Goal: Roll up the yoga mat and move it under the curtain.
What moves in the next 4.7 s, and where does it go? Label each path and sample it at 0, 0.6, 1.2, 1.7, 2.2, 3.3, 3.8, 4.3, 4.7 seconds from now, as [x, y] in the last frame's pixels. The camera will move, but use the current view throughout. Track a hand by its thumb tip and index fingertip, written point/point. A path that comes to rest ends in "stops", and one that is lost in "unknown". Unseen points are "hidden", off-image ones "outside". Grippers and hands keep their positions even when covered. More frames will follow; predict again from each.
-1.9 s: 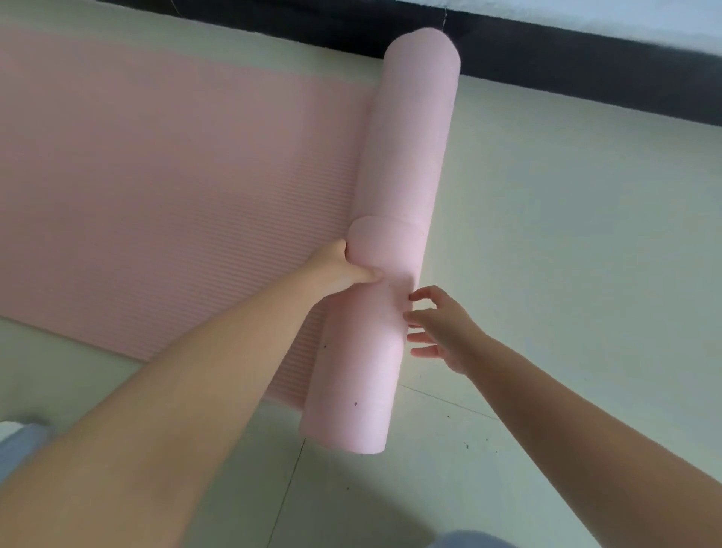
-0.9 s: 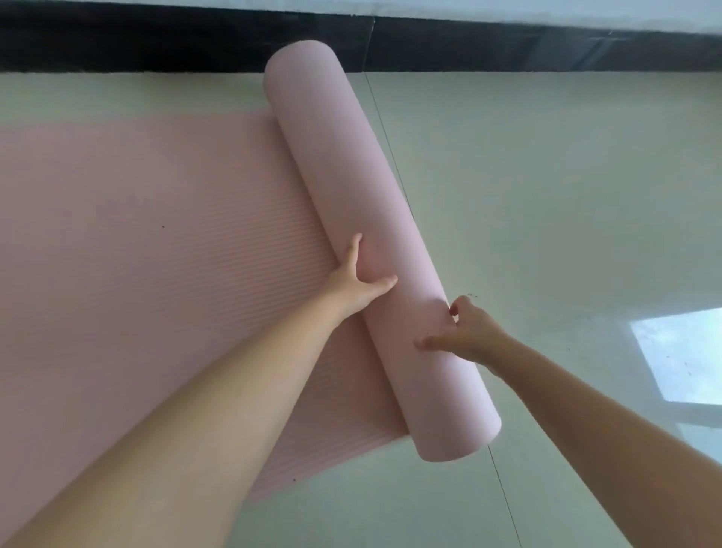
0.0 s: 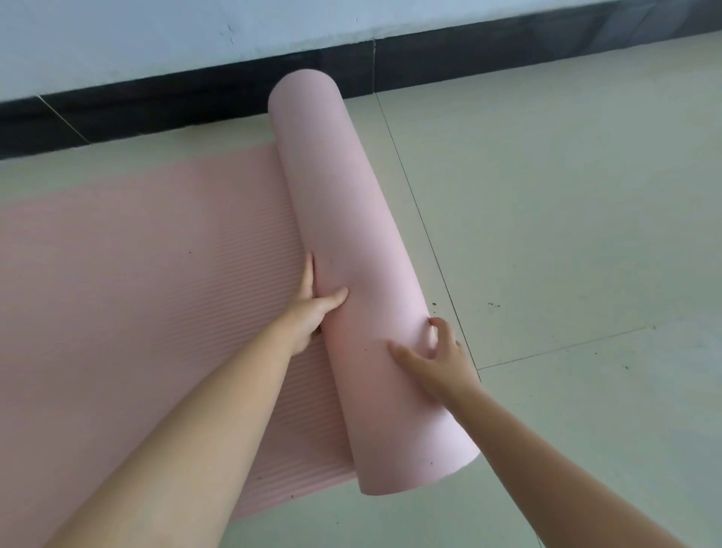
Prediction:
pink yoga mat: [359, 271] [279, 295] [250, 299] [180, 329] [83, 355] outside outside outside outside
left hand: [349, 291]/[311, 252] [284, 330]/[241, 299] [249, 348]/[242, 316] [202, 362]/[155, 317] [80, 372]/[91, 296] outside outside outside outside
right hand: [386, 342]/[421, 317] [323, 372]/[300, 357] [329, 407]/[321, 386] [240, 427]/[245, 415] [144, 448]/[160, 457] outside/[64, 432] outside/[56, 421] outside/[68, 424] outside

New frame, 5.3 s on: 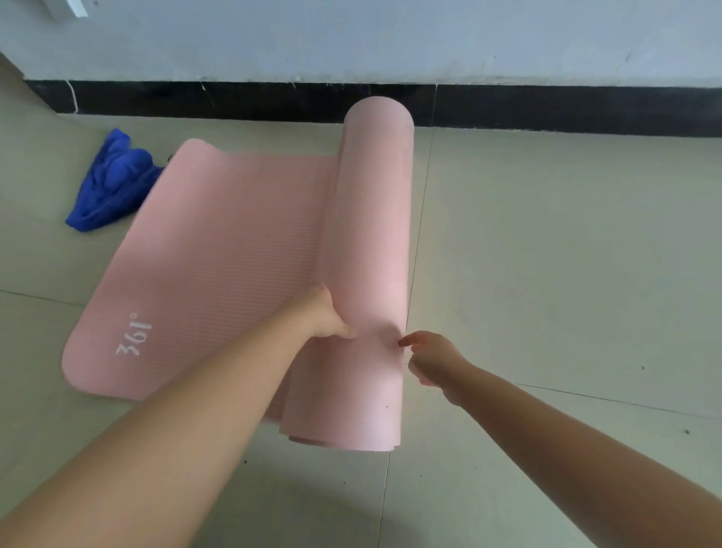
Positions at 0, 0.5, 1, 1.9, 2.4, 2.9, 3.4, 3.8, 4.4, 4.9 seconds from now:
pink yoga mat: [361, 273] [230, 273] [187, 271] [146, 252] [188, 217] [93, 97] outside hidden hidden hidden
left hand: [358, 333]/[320, 297] [205, 301]/[203, 305] [100, 281]/[80, 278] [122, 231]/[127, 249] [155, 186]/[158, 203] outside/[43, 75] outside unknown
right hand: [423, 363]/[395, 346] [228, 326]/[230, 309] [189, 294]/[228, 290] [168, 203]/[194, 206] [207, 178]/[232, 195] [93, 25]/[144, 49] outside unknown

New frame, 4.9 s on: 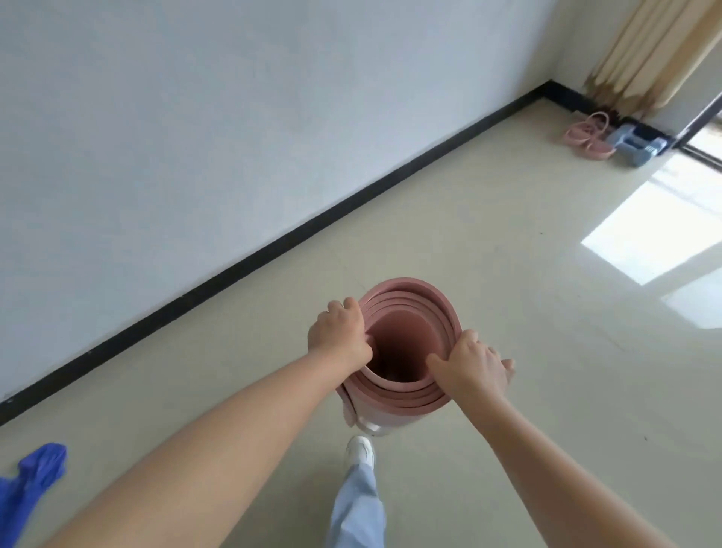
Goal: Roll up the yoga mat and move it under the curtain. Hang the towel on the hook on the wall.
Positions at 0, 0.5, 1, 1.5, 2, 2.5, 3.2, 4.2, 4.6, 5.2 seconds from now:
pink yoga mat: [397, 359] [594, 143] [709, 35] outside outside outside [617, 2] [538, 113] [538, 113] hidden
left hand: [362, 337]/[347, 311] [572, 105]/[559, 88] [688, 11]/outside outside outside outside outside/[594, 1] [615, 31]/[597, 35] [652, 116]/[634, 128] [599, 204]/[587, 225]
right hand: [438, 350]/[456, 349] [654, 122]/[670, 119] outside outside outside outside outside [623, 13]/[604, 14] [638, 95]/[612, 99] [568, 181]/[541, 190]

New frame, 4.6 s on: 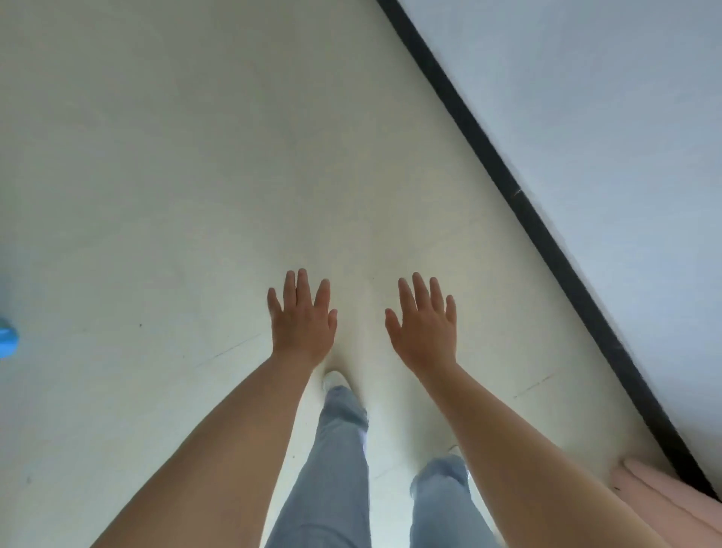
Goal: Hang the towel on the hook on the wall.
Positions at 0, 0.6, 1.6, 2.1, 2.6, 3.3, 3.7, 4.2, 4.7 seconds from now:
left hand: [331, 302]/[321, 269] [184, 128]/[172, 118] outside outside outside outside outside outside outside
right hand: [389, 305]/[403, 270] [244, 124]/[257, 110] outside outside outside outside outside outside outside

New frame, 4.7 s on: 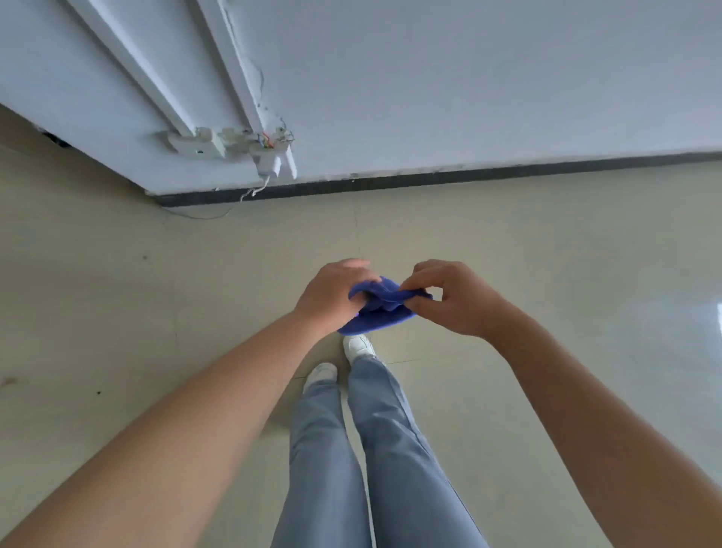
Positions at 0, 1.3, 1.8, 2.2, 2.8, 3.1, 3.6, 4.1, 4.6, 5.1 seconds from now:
blue towel: [381, 305] outside outside outside outside outside outside hidden hidden hidden
left hand: [368, 291]/[373, 295] outside outside outside outside outside unknown
right hand: [414, 293]/[394, 297] outside outside outside outside outside unknown

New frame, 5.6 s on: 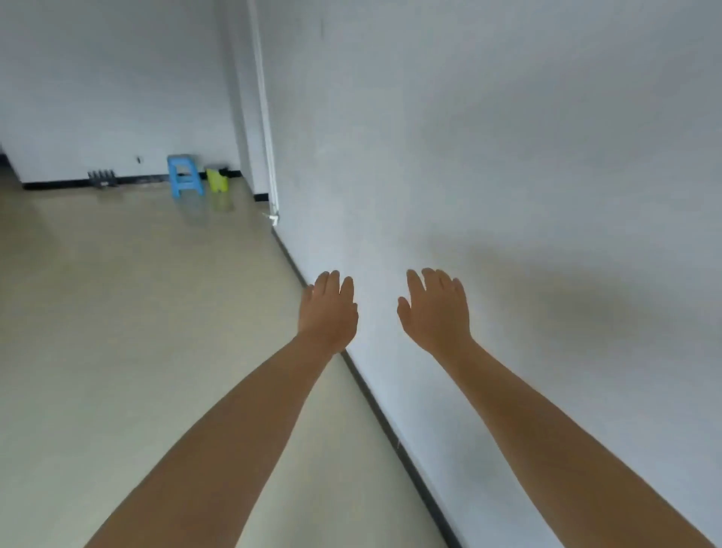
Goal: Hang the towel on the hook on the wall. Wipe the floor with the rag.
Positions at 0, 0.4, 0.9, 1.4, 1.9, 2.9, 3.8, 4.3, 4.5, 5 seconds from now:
left hand: [353, 300]/[346, 271] [57, 479]/[57, 452] [56, 384]/[52, 374] [74, 292]/[72, 291] [83, 234]/[82, 235] [97, 180]/[96, 181] [122, 151]/[121, 152] [136, 145]/[136, 146] [139, 142]/[138, 143] [153, 146]/[153, 147]
right hand: [406, 334]/[417, 305] [129, 451]/[145, 418] [95, 370]/[110, 355] [114, 288]/[125, 283] [110, 234]/[119, 232] [117, 177]/[123, 178] [133, 149]/[136, 150] [149, 145]/[152, 145] [152, 142]/[155, 143] [165, 148]/[167, 150]

